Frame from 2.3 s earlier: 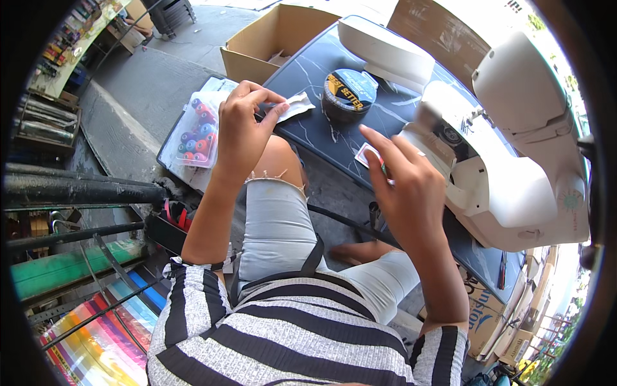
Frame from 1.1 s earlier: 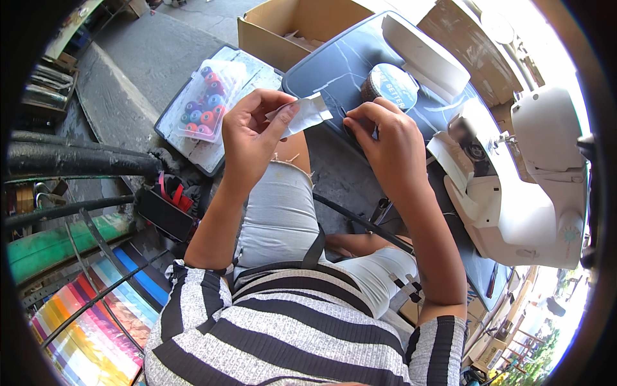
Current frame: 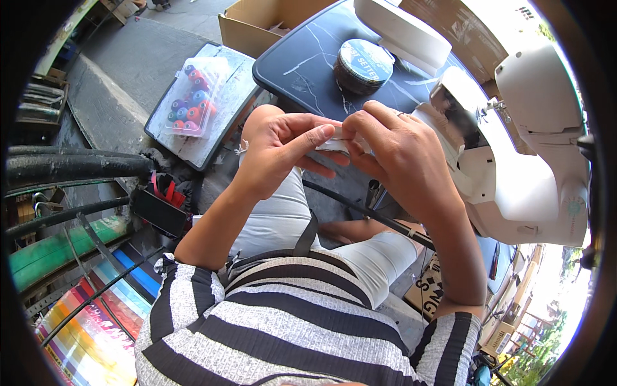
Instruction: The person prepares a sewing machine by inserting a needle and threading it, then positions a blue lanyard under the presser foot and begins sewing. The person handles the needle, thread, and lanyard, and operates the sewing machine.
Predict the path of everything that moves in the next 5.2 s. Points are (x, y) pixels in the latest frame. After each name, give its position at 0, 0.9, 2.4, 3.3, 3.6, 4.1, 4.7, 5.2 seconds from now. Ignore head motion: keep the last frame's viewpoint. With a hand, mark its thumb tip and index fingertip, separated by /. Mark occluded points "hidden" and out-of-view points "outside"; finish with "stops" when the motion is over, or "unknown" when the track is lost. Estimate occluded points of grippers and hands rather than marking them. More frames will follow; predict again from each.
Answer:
silver foil needle wrapper: (334, 141) (358, 179) (380, 196) (379, 208) (378, 211) (380, 208) (410, 208) (412, 212)
white paper needle packet with red and green label: hidden (389, 141) (389, 141) (389, 141) (389, 141) (389, 141) (395, 153) (387, 204)
left hand: (327, 129)/(344, 129) (349, 172)/(358, 163) (374, 186)/(370, 171) (376, 201)/(385, 187) (374, 201)/(383, 190) (380, 210)/(384, 188) (377, 165)/(394, 146) (380, 212)/(389, 193)
right hand: (351, 149)/(357, 137) (372, 196)/(379, 174) (388, 211)/(392, 208) (367, 231)/(385, 208) (369, 231)/(382, 215) (376, 224)/(390, 201) (403, 218)/(420, 192) (412, 220)/(425, 202)

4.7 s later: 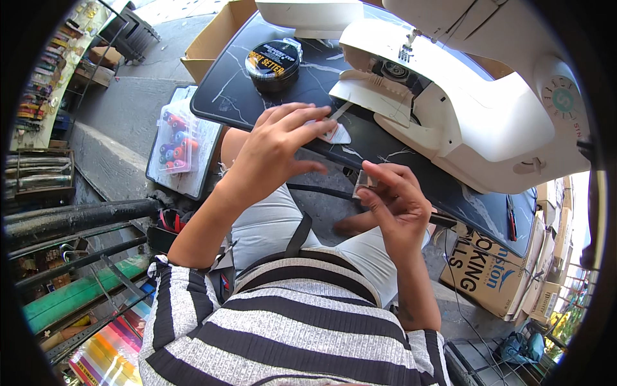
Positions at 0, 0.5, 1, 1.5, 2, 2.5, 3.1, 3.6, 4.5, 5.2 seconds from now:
silver foil needle wrapper: (363, 183) (355, 187) (354, 198) (346, 204) (332, 201) hidden hidden hidden hidden hidden
white paper needle packet with red and green label: (334, 132) (329, 186) (327, 201) (328, 211) (314, 214) (310, 203) (288, 188) (244, 163) (209, 193) (185, 129)
clear plastic box of thread spools: (178, 140) (178, 140) (178, 140) (178, 140) (178, 140) (178, 140) (178, 140) (178, 140) (168, 135) (160, 148)
left hand: (321, 150)/(327, 125) (325, 196)/(329, 174) (326, 210)/(335, 189) (331, 212)/(339, 195) (322, 209)/(329, 192) (314, 206)/(319, 168) (288, 186)/(282, 148) (240, 168)/(235, 156) (181, 146)/(176, 144) (205, 145)/(196, 130)
right hand: (362, 196)/(367, 163) (363, 195)/(363, 171) (364, 205)/(360, 184) (357, 204)/(351, 192) (347, 202)/(342, 183) (329, 191)/(337, 151) (304, 179)/(301, 146) (244, 171)/(245, 150) (214, 186)/(215, 183) (184, 138)/(185, 140)

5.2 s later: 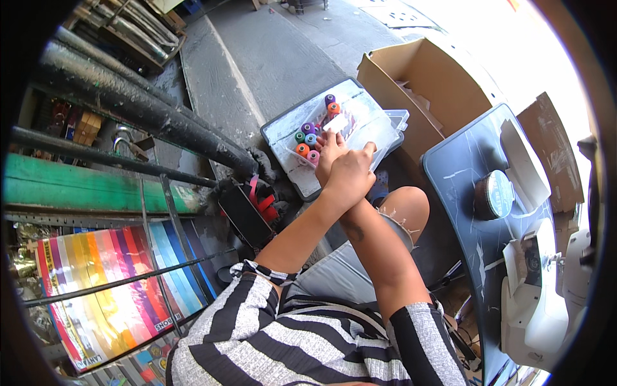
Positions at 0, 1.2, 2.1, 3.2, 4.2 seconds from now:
clear plastic box of thread spools: (323, 133) (337, 138) stops
left hand: (365, 171)/(368, 150) (514, 273)/(535, 261) (501, 306)/(498, 306) (544, 275)/(547, 265) (549, 276)/(549, 265)
right hand: (331, 132)/(326, 133) (488, 319)/(508, 314) (453, 342)/(455, 330) (551, 280)/(544, 268) (548, 274)/(545, 269)

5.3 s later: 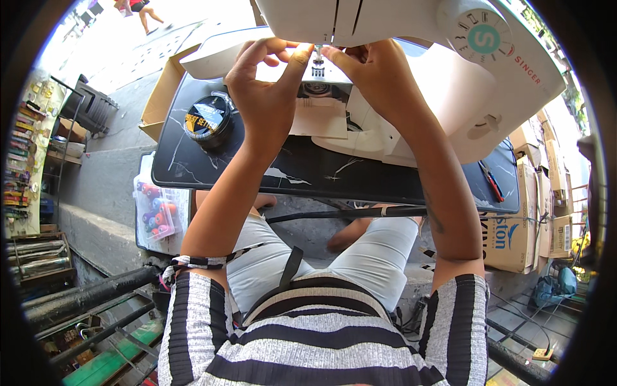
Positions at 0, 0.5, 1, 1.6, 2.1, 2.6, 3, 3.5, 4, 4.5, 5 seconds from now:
sewing machine needle: hidden hidden hidden hidden (285, 236) (276, 238) (265, 239) hidden hidden hidden (334, 85)
left hand: (309, 54)/(295, 48) (276, 53)/(291, 43) (275, 83)/(282, 57) (313, 221)/(324, 216) (288, 250)/(295, 242) (265, 248)/(261, 239) (262, 252)/(255, 244) (274, 238)/(269, 229) (363, 186)/(374, 153) (276, 135)/(282, 122) (314, 82)/(315, 68)
right hand: (325, 54)/(335, 51) (347, 112)/(351, 108) (364, 197)/(369, 188) (320, 251)/(331, 235) (302, 241)/(280, 230) (298, 242)/(289, 231) (275, 260)/(261, 244) (292, 236)/(277, 224) (364, 145)/(368, 130) (335, 88)/(339, 85) (340, 91)/(347, 90)

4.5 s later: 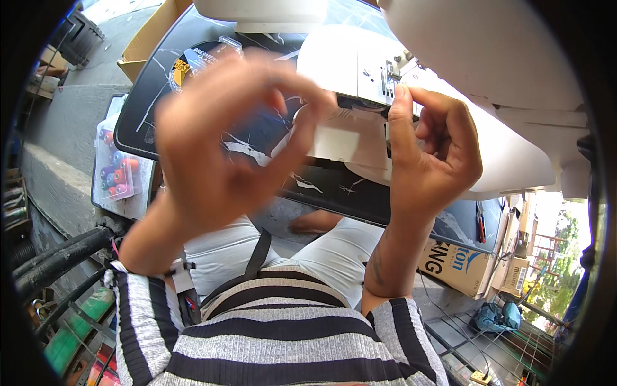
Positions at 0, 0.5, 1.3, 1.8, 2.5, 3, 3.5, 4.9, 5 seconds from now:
left hand: (308, 127)/(323, 115) (375, 74)/(383, 58) (384, 81)/(391, 65) (385, 79)/(387, 65) (383, 86)/(391, 67) (393, 82)/(399, 60) (376, 91)/(376, 69) outside outside
right hand: (396, 93)/(406, 94) (396, 97)/(407, 100) (396, 98)/(405, 95) (400, 104)/(410, 98) (402, 105)/(411, 93) (402, 101)/(410, 86) (396, 114)/(413, 84) (452, 223)/(464, 216) (472, 232)/(484, 226)

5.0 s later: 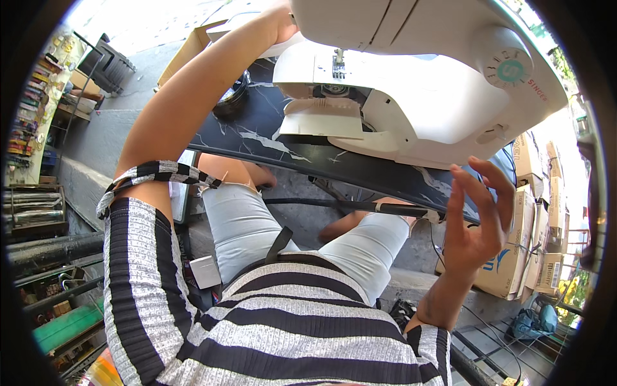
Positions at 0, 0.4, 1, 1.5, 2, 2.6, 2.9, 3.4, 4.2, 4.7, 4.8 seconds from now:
white Singer sewing machine: (434, 75) (434, 75) (411, 60) (429, 74) stops
blue thread spool: hidden (502, 151) (502, 151) (502, 151) (511, 149) (507, 134) (507, 134) hidden hidden hidden hidden
left hand: (339, 8)/(336, 12) (319, 10)/(318, 14) (297, 6)/(293, 13) (300, 3)/(297, 9) (288, 3)/(286, 7) (300, 1)/(299, 5) (335, 3)/(333, 5) (354, 1)/(355, 2) outside stops
right hand: (453, 183)/(456, 169) (538, 190)/(549, 176) (454, 138)/(507, 140) (495, 162)/(526, 157) (504, 153)/(521, 139) (503, 130)/(518, 110) (548, 130)/(551, 99) (555, 106)/(539, 94) (576, 132)/(556, 114) (567, 121)/(553, 107) (571, 126)/(555, 109)

